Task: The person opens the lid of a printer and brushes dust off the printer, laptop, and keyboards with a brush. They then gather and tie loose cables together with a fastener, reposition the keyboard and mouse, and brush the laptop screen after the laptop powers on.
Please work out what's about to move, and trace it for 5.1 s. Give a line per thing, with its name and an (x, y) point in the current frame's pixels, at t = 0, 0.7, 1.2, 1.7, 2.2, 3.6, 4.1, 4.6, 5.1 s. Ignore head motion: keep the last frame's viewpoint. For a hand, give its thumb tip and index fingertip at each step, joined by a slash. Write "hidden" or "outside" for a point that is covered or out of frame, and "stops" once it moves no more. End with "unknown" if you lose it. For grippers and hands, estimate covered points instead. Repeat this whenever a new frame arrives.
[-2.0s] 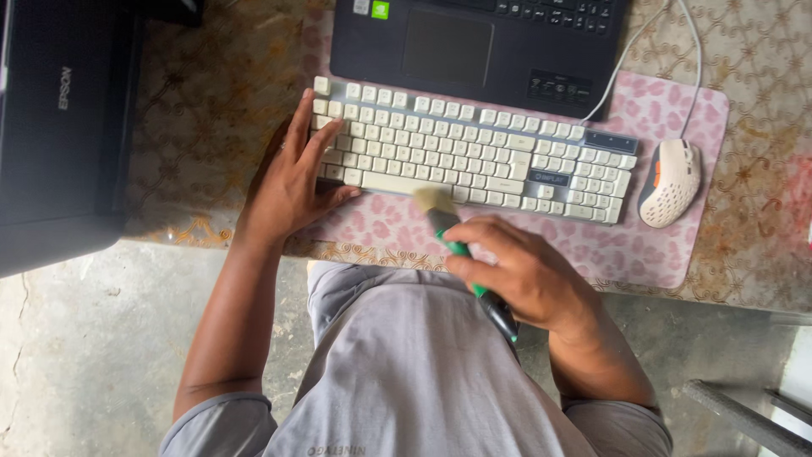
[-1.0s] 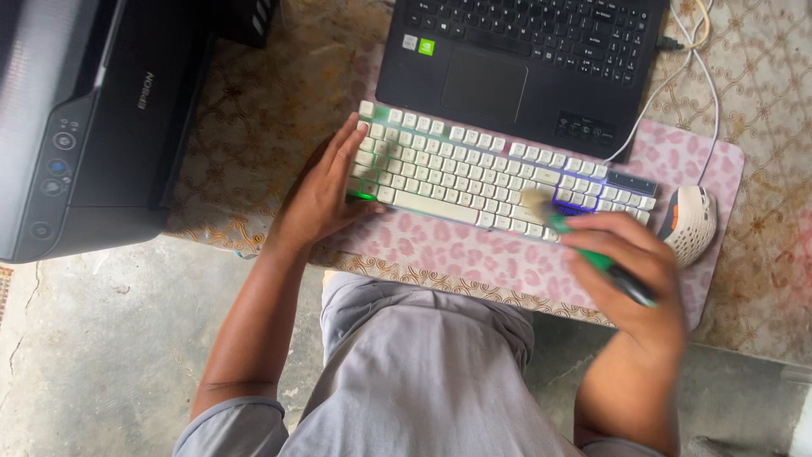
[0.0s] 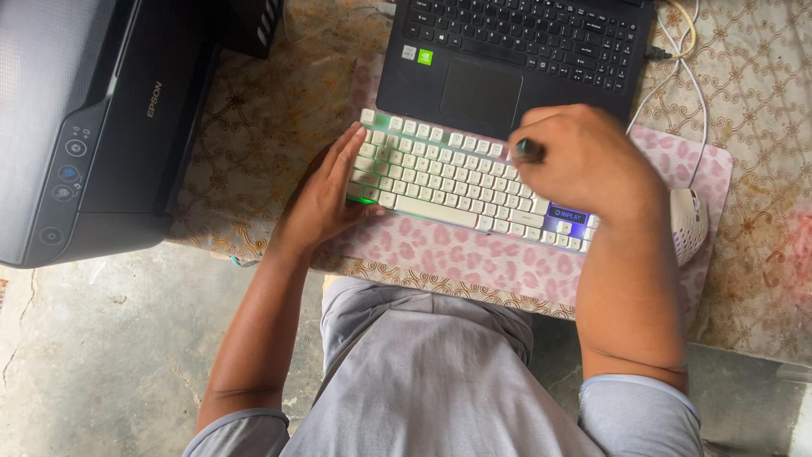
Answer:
green and black handled paintbrush: (527, 152) (549, 151) (421, 132) (597, 159) (635, 204) (693, 146) (743, 127) (642, 86) (412, 8)
left hand: (385, 214)/(363, 128) (385, 213)/(364, 128) (385, 215)/(360, 130) (387, 214)/(363, 128) (390, 210)/(367, 128) (391, 212)/(369, 128) (385, 210)/(364, 132) (355, 112)/(337, 62) (347, 45)/outside
right hand: (516, 159)/(509, 152) (535, 158)/(536, 150) (413, 157)/(411, 141) (580, 171)/(583, 157) (616, 209)/(624, 195) (692, 140)/(703, 137) (718, 127)/(733, 121) (622, 100)/(632, 85) (413, 11)/outside

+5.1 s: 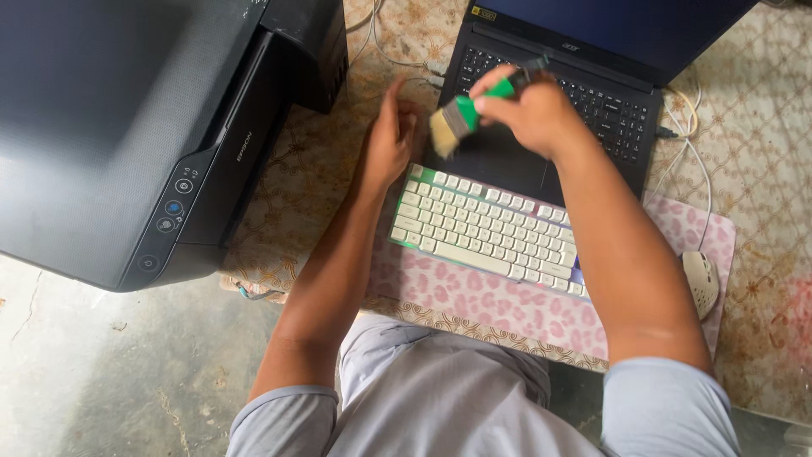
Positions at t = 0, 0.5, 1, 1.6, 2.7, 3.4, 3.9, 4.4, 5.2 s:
green and black handled paintbrush: (482, 103) (470, 52) (590, 138) (706, 226) (742, 324) (739, 327) outside (773, 113) (720, 64)
left hand: (412, 120)/(405, 79) (407, 114)/(398, 67) (406, 124)/(404, 74) (400, 122)/(400, 80) (405, 120)/(409, 90) (419, 126)/(425, 98) (419, 123)/(425, 96) (419, 122)/(421, 102) (421, 121)/(420, 103)
right hand: (483, 105)/(481, 96) (461, 50)/(465, 47) (592, 132)/(591, 130) (702, 239)/(711, 228) (741, 350)/(738, 326) (738, 345)/(732, 326) outside (762, 113)/(777, 102) (713, 58)/(716, 60)

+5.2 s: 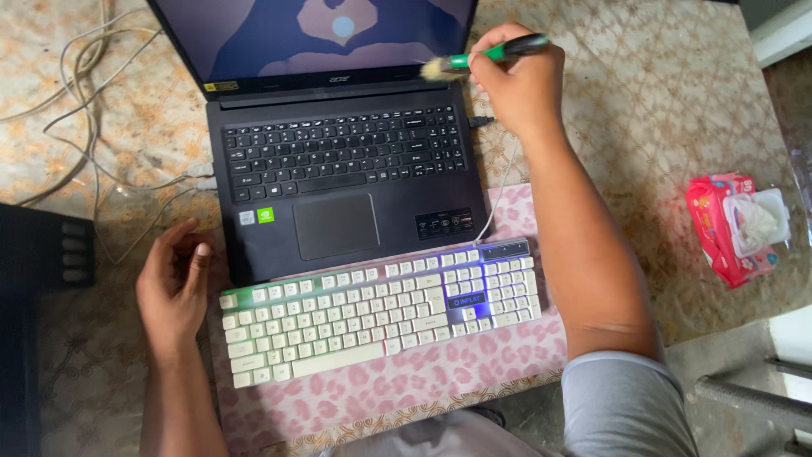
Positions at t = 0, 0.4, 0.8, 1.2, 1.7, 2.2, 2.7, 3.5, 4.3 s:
green and black handled paintbrush: (482, 57) (474, 53) (440, 69) (229, 64) (110, 55) (219, 39) (413, 39) (405, 51) (498, 49)
left hand: (205, 244)/(193, 223) (203, 244)/(192, 223) (205, 240)/(192, 220) (199, 234)/(187, 211) (192, 231)/(178, 209) (195, 233)/(180, 212) (199, 236)/(184, 215) (199, 236)/(183, 215) (200, 228)/(189, 209)
right hand: (473, 54)/(477, 54) (478, 50)/(484, 47) (433, 73)/(440, 63) (221, 71)/(230, 64) (123, 71)/(128, 66) (216, 41)/(224, 40) (398, 45)/(412, 24) (395, 53)/(401, 40) (495, 49)/(495, 46)

